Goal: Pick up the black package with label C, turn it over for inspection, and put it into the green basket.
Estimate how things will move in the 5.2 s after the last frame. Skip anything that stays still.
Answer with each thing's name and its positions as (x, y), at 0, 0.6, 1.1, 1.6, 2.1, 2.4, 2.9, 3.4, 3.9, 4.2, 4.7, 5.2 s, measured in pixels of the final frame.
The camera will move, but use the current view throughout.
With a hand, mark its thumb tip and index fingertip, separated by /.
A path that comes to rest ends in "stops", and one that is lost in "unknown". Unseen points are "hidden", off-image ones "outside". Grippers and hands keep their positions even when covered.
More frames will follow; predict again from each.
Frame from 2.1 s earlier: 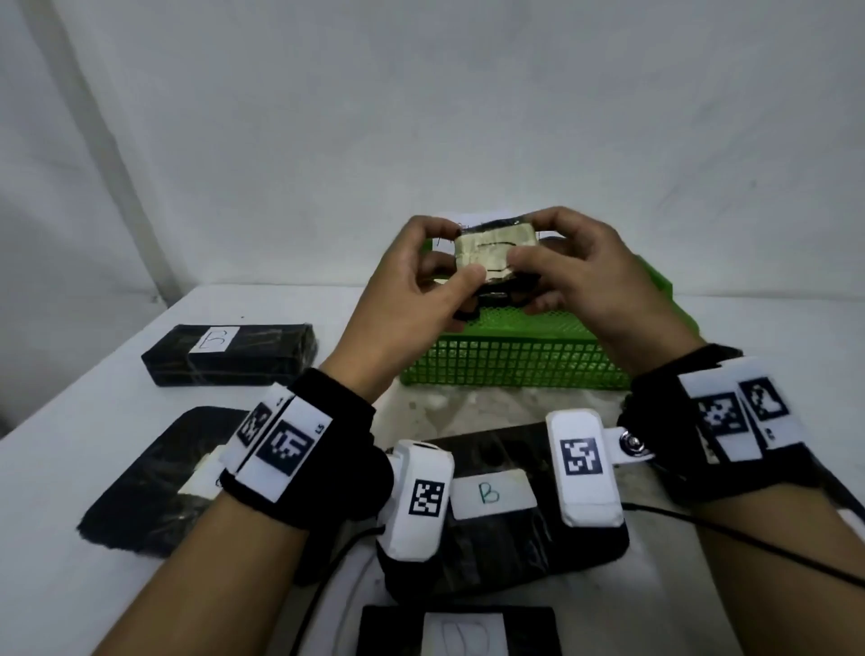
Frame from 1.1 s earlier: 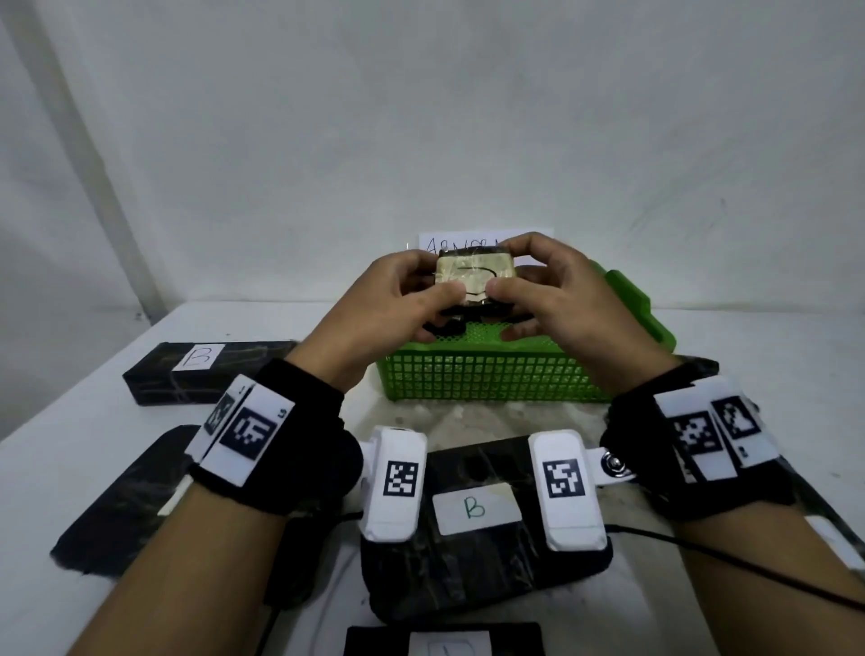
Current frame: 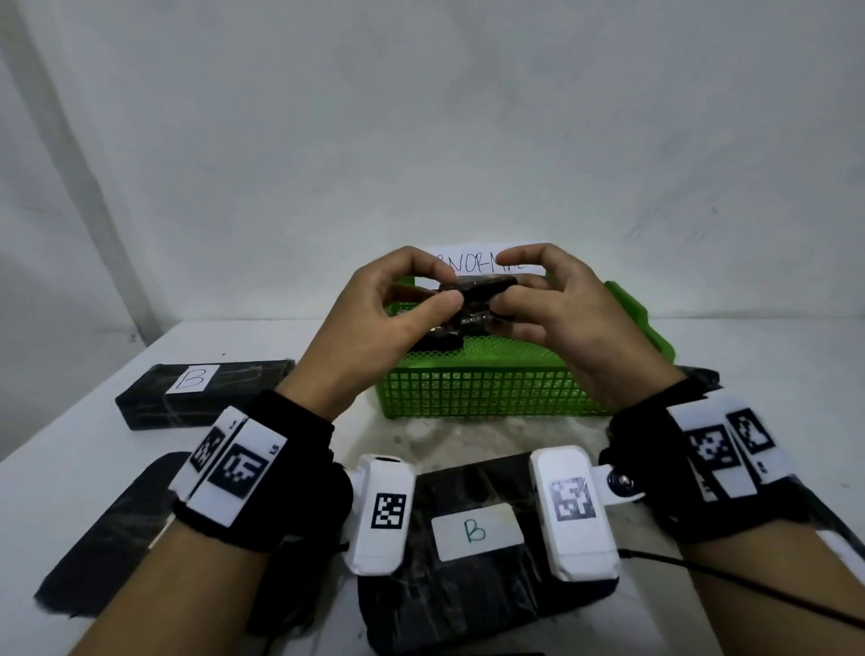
left hand: (461, 298)/(454, 284) (460, 291)/(461, 267) (458, 314)/(460, 270) (440, 300)/(438, 262) (437, 296)/(459, 258) (452, 297)/(448, 258) (441, 290)/(458, 271) (445, 289)/(445, 280) (446, 273)/(455, 289) (456, 307)/(450, 277) (464, 318)/(461, 269) (464, 328)/(468, 260)
right hand: (491, 299)/(494, 263) (484, 291)/(507, 253) (487, 286)/(491, 273) (479, 264)/(463, 252) (488, 298)/(478, 266) (465, 299)/(470, 258) (489, 283)/(488, 264) (481, 300)/(479, 254) (467, 324)/(473, 245) (474, 289)/(484, 234) (474, 303)/(487, 257) (482, 282)/(485, 280)

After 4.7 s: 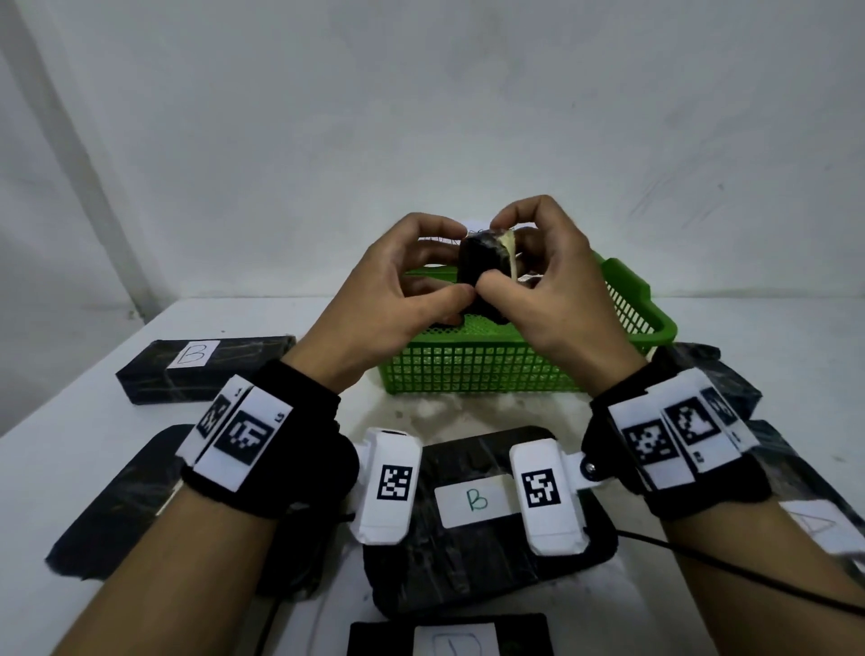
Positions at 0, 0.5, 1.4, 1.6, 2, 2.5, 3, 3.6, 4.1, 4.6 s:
small black package with cream label C: (487, 273) (479, 268) (462, 259) (471, 265) (478, 270) (488, 283) (478, 245) (533, 266) (484, 310) (480, 319)
left hand: (468, 290)/(465, 240) (468, 300)/(472, 230) (468, 259)/(454, 236) (474, 286)/(459, 227) (470, 288)/(454, 223) (467, 319)/(471, 218) (448, 264)/(454, 218) (394, 140)/(397, 140) (386, 208)/(391, 206) (391, 225)/(399, 225)
right hand: (478, 274)/(491, 228) (486, 253)/(490, 251) (472, 258)/(484, 175) (481, 268)/(485, 210) (480, 278)/(484, 215) (479, 281)/(477, 271) (500, 249)/(488, 238) (538, 251)/(531, 234) (487, 293)/(485, 284) (484, 302)/(482, 294)

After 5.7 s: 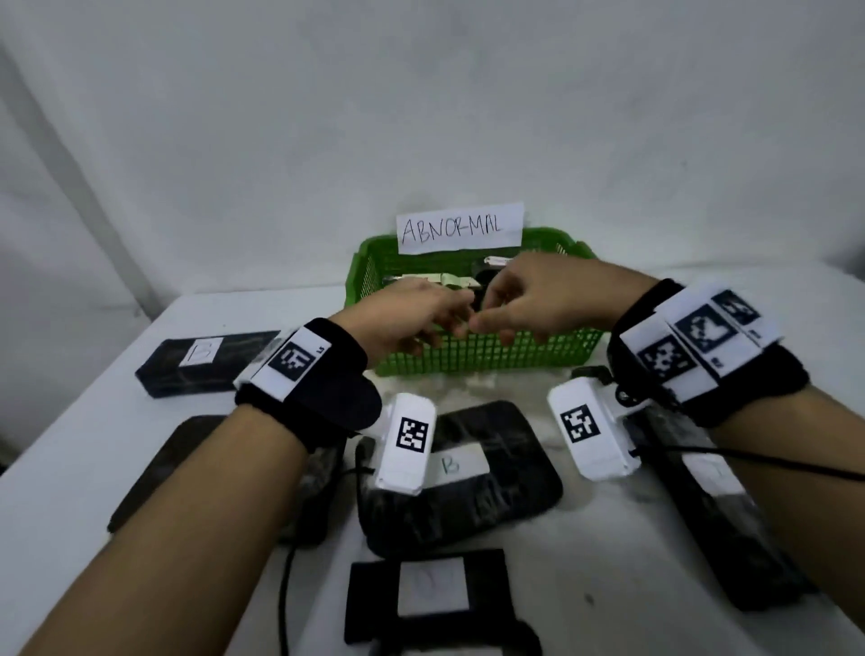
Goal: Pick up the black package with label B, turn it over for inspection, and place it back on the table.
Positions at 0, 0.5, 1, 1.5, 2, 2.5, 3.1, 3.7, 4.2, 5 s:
flat black package with green letter B: (459, 476) (461, 448) (447, 252) (401, 257) (422, 254) (444, 253) (420, 251) (433, 249) (428, 265) (431, 250)
left hand: (473, 291)/(475, 319) (459, 457)/(445, 411) (364, 260)/(361, 240) (357, 252)/(337, 234) (372, 259)/(355, 242) (395, 259)/(375, 240) (363, 255)/(347, 229) (358, 223)/(355, 221) (386, 262)/(348, 213) (370, 234)/(370, 232)
right hand: (459, 325)/(484, 332) (487, 436)/(492, 403) (515, 228)/(504, 216) (432, 248)/(443, 212) (437, 261)/(461, 219) (461, 253)/(489, 200) (441, 244)/(441, 212) (447, 251)/(448, 218) (445, 262)/(467, 211) (450, 233)/(471, 214)

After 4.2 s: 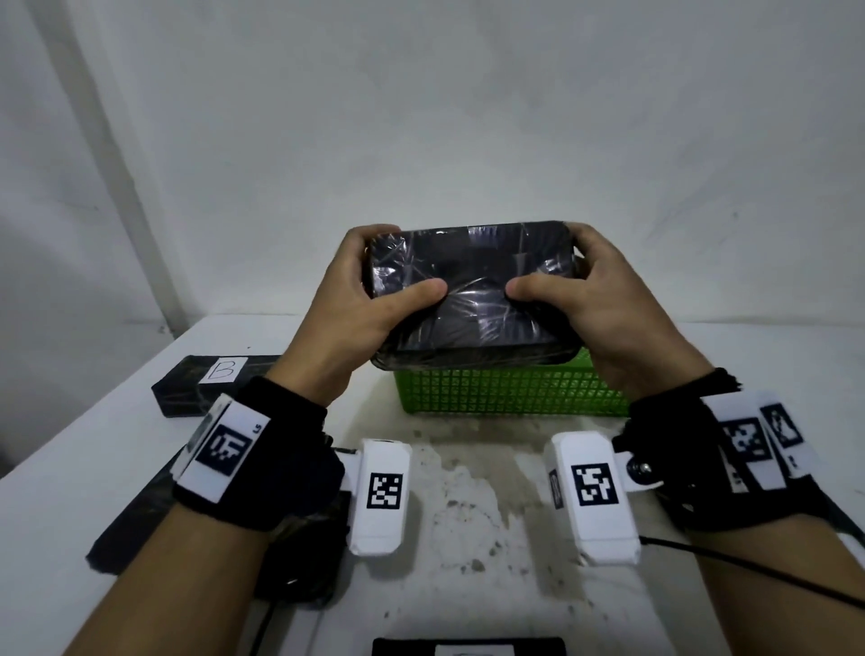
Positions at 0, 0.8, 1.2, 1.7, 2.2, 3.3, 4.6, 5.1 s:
flat black package with green letter B: (474, 293) (480, 277) (489, 266) (478, 278) (478, 285) (495, 282) (487, 313) (469, 275)
left hand: (441, 280)/(402, 229) (428, 247)/(425, 248) (435, 232)/(427, 239) (422, 278)/(407, 236) (431, 279)/(421, 260) (440, 233)/(488, 217) (477, 366)/(463, 254) (454, 361)/(452, 211)
right hand: (503, 286)/(527, 236) (513, 253)/(535, 236) (509, 266)/(551, 241) (513, 277)/(542, 234) (511, 279)/(547, 224) (483, 298)/(492, 217) (503, 249)/(522, 185) (492, 276)/(489, 180)

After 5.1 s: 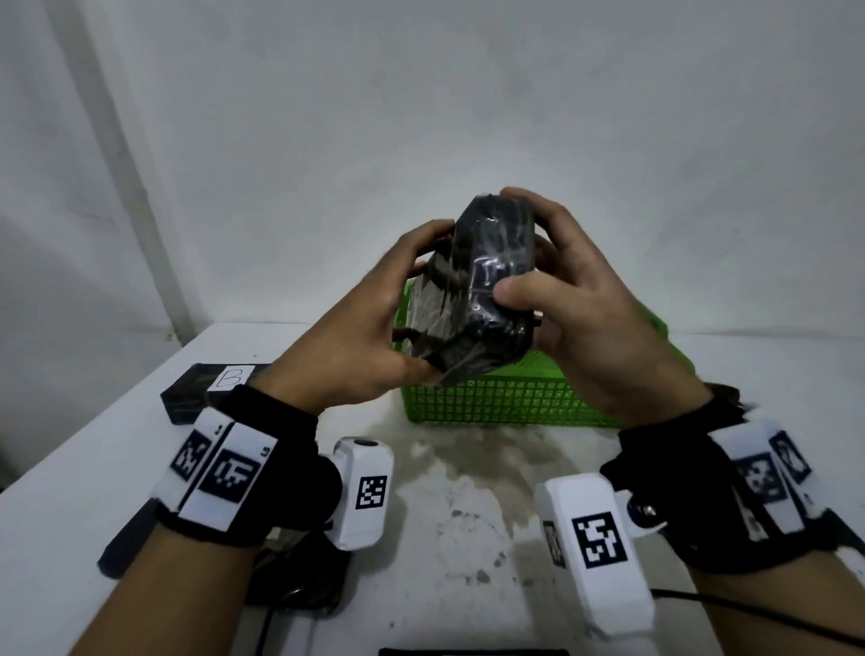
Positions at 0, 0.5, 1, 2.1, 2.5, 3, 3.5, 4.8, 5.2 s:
flat black package with green letter B: (476, 288) (471, 283) (456, 276) (449, 284) (480, 287) (482, 286) (422, 252) (76, 431) (165, 450)
flat black package with dark letter B: (250, 549) (250, 549) (250, 549) (250, 549) (250, 549) (250, 549) (250, 549) (250, 549) (227, 564)
left hand: (460, 372)/(459, 226) (461, 350)/(455, 218) (415, 238)/(450, 251) (452, 318)/(424, 224) (467, 377)/(465, 228) (476, 374)/(471, 226) (418, 297)/(379, 184) outside (118, 458)/(84, 476)
right hand: (499, 289)/(495, 196) (476, 299)/(495, 199) (486, 284)/(463, 223) (461, 309)/(485, 179) (507, 267)/(489, 194) (497, 251)/(494, 198) (508, 238)/(505, 177) (204, 630)/(216, 427) (310, 609)/(270, 439)

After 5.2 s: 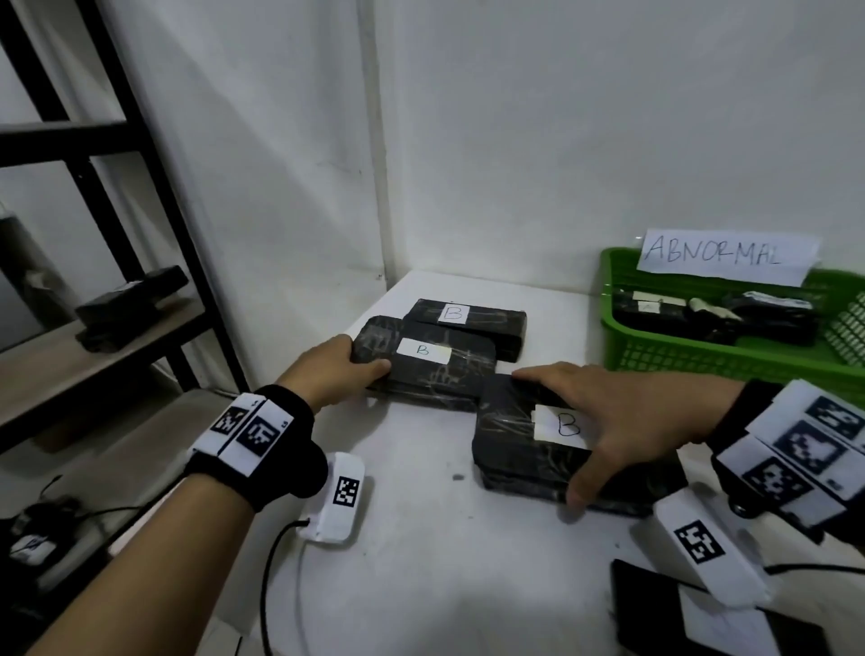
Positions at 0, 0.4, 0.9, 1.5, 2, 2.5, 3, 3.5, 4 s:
flat black package with green letter B: (424, 361) (481, 361) stops
flat black package with dark letter B: (570, 444) (662, 410) (787, 269) (792, 282) (835, 251) (810, 275) (831, 271) (798, 280) (825, 250)
left hand: (387, 361)/(365, 369) (521, 296)/(515, 321) (699, 290)/(700, 250) (761, 280)/(725, 257) (762, 200)/(749, 206) (761, 269)/(753, 223) (769, 229)/(732, 205) (776, 269)/(711, 203) (768, 216)/(736, 212)
right hand: (564, 508)/(511, 369) (643, 469)/(615, 315) (846, 229)/outside (822, 286)/outside (845, 264)/outside outside/(861, 222) outside (843, 275)/outside (857, 281)/outside

